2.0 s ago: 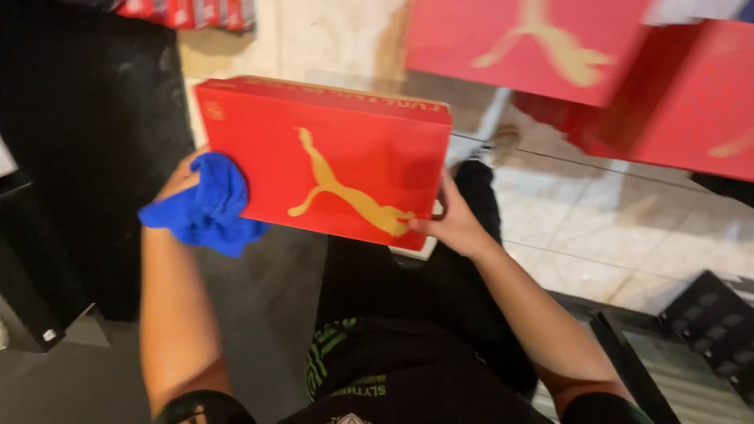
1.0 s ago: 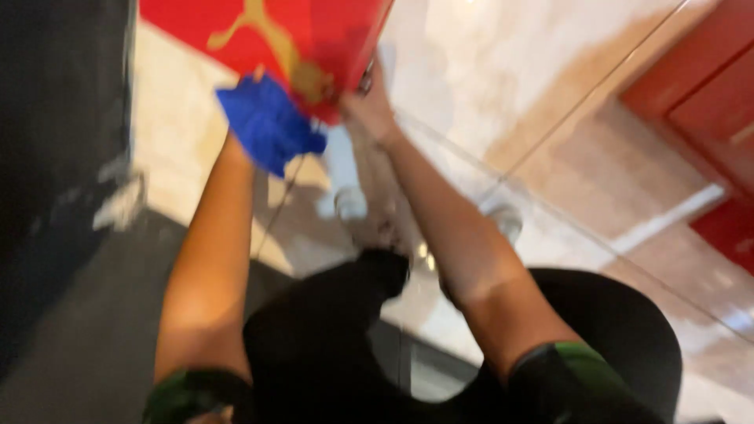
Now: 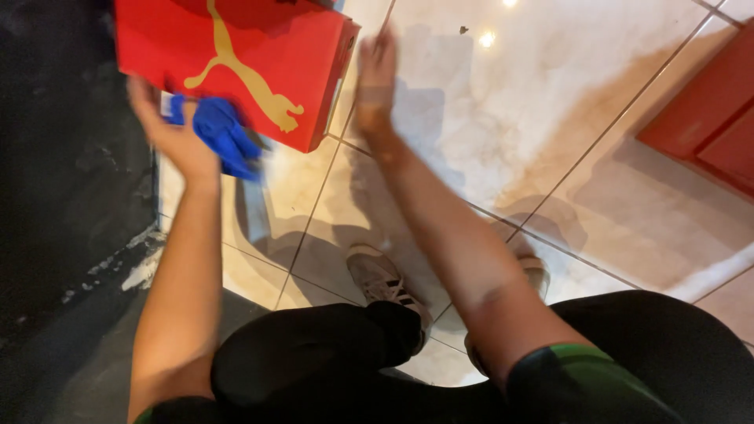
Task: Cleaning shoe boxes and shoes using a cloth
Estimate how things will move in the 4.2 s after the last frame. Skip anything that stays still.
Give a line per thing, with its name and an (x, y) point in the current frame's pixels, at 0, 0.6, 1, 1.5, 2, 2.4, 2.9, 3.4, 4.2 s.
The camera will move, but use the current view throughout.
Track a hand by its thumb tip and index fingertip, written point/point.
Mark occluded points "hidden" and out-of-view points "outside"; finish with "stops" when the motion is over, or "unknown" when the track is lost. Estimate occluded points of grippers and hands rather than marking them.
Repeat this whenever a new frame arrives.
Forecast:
blue cloth: (222, 132) (291, 41) (292, 29) (293, 30) (290, 48) (331, 81) outside outside outside
red Puma shoe box: (236, 65) (315, 79) stops
left hand: (190, 105)/(133, 73) outside outside outside (288, 12)/(296, 9) (322, 72)/(336, 74) outside outside outside
right hand: (365, 43)/(378, 18) outside outside outside outside (383, 78)/(426, 18) outside outside outside

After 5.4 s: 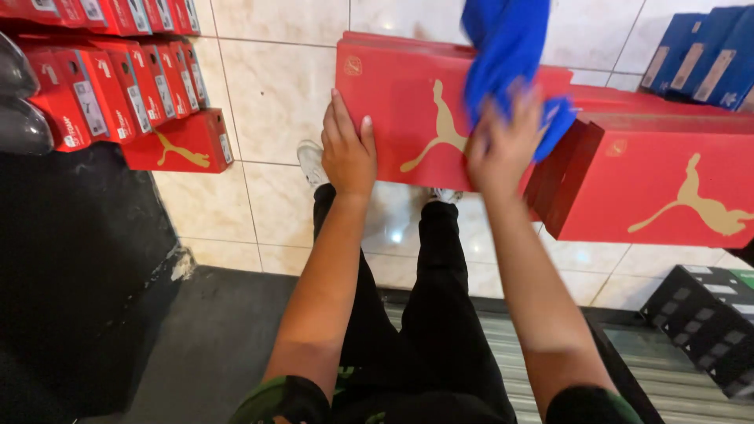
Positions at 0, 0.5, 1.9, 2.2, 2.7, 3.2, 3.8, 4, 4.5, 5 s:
blue cloth: (512, 59) (473, 176) (544, 129) (513, 165) (378, 195) (364, 224) (354, 79) (380, 76) (318, 98) (378, 230)
red Puma shoe box: (445, 115) (445, 115) (445, 115) (445, 115) (445, 115) (445, 115) (459, 109) (478, 110) (479, 115) (432, 160)
left hand: (367, 118)/(333, 92) (367, 115)/(333, 89) (365, 113)/(334, 89) (366, 115)/(335, 91) (367, 119)/(336, 93) (356, 245)/(356, 213) (336, 41)/(346, 33) (353, 47)/(349, 33) (304, 88)/(306, 65) (379, 246)/(387, 215)
right hand: (482, 120)/(481, 101) (516, 177)/(501, 176) (550, 108)/(584, 79) (505, 165)/(547, 150) (429, 178)/(413, 168) (384, 223)/(368, 208) (494, 113)/(509, 80) (541, 94)/(590, 66) (609, 119)/(621, 130) (535, 271)/(535, 247)

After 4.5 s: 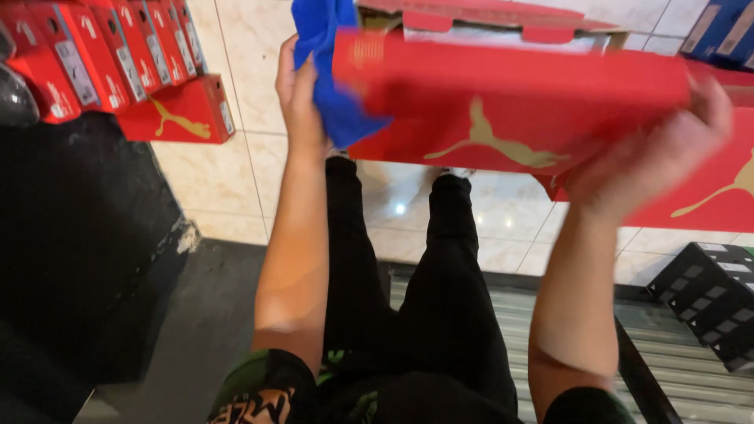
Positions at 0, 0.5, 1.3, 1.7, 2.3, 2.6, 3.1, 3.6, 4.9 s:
blue cloth: (332, 71) (395, 219) (463, 238) (476, 241) (397, 228) (349, 220) (406, 227) (583, 338) (358, 283)
red Puma shoe box: (512, 94) (456, 143) (459, 110) (459, 140) (447, 139) (447, 146) (447, 156) (464, 122) (270, 213)
left hand: (317, 59)/(319, 32) (396, 236)/(406, 203) (326, 157)/(337, 154) (347, 221)/(351, 195) (334, 205)/(342, 199) (328, 205)/(341, 201) (326, 217)/(335, 206) (329, 214)/(334, 149) (185, 245)/(183, 234)
right hand: (663, 104)/(677, 118) (557, 263)/(558, 238) (466, 240)/(473, 219) (479, 253)/(479, 225) (398, 244)/(379, 221) (345, 248)/(342, 219) (405, 248)/(411, 228) (595, 314)/(573, 263) (346, 255)/(358, 224)

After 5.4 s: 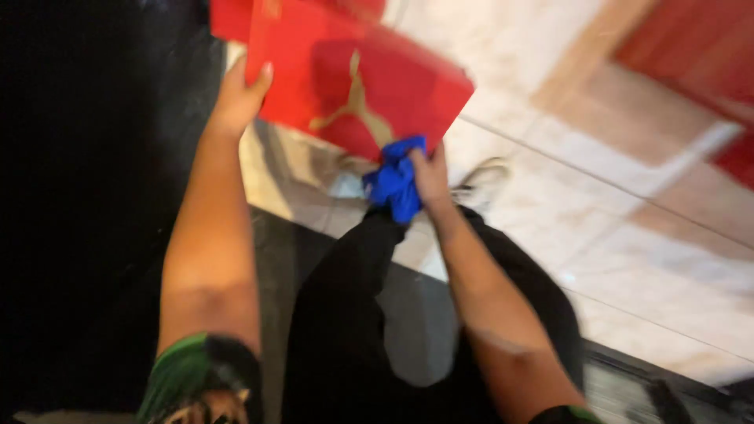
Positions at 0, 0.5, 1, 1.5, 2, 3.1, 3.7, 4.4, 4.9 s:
blue cloth: (397, 179) (340, 97) (361, 77) (553, 178) outside outside outside outside outside
red Puma shoe box: (356, 85) (313, 62) outside stops
right hand: (415, 152)/(424, 135) (363, 77)/(384, 51) (385, 85)/(388, 64) (549, 176)/(560, 162) outside outside outside outside outside

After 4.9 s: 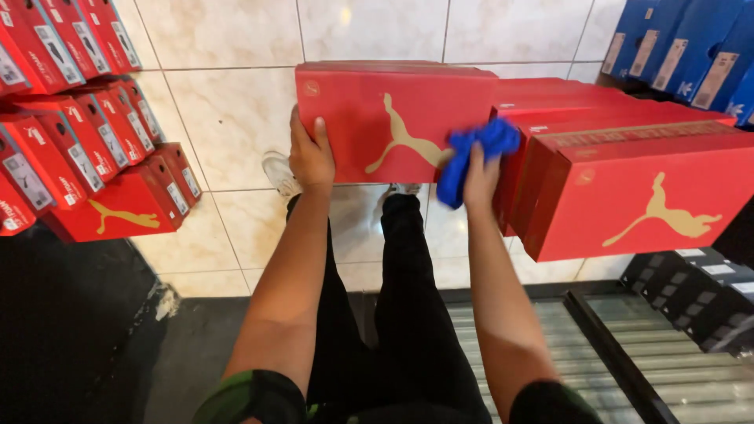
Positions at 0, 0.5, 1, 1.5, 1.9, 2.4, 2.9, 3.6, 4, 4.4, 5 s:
blue cloth: (475, 155) (337, 200) (308, 194) (319, 90) (298, 140) (337, 255) (360, 223) (358, 258) (375, 242) (514, 340) (428, 182)
red Puma shoe box: (395, 126) (395, 126) (395, 126) (392, 141) (388, 147) (366, 188) (396, 178) (382, 180) (400, 186) (404, 143) (383, 118)
left hand: (320, 121)/(298, 107) (322, 120)/(296, 104) (296, 196)/(291, 178) (304, 70)/(316, 65) (268, 162)/(277, 141) (335, 265)/(333, 228) (311, 227)/(310, 210) (301, 233)/(295, 213) (304, 234)/(307, 215) (314, 183)/(307, 164) (320, 133)/(299, 120)
right hand: (473, 142)/(489, 133) (352, 181)/(350, 180) (368, 183)/(378, 172) (409, 147)/(440, 95) (421, 208)/(442, 181) (342, 271)/(341, 230) (373, 235)/(358, 198) (388, 277)/(367, 259) (405, 247)/(393, 231) (473, 274)/(461, 243) (431, 143)/(453, 135)

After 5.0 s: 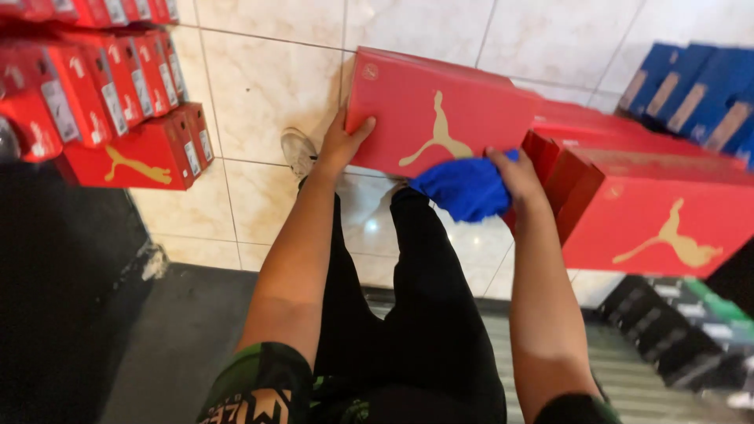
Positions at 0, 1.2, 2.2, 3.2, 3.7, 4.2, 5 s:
blue cloth: (469, 188) (128, 215) (69, 199) (364, 82) (460, 32) (395, 0) (472, 105)
red Puma shoe box: (438, 118) (60, 172) outside (55, 136) stops
left hand: (382, 118)/(358, 103) outside (60, 173)/(13, 152) (319, 84)/(303, 68) (342, 57)/(317, 46) (345, 59)/(322, 48) (338, 55)/(319, 49)
right hand: (483, 150)/(501, 147) (104, 189)/(123, 166) (36, 169)/(50, 150) (366, 109)/(392, 78) (423, 42)/(438, 18) outside (465, 121)/(476, 120)

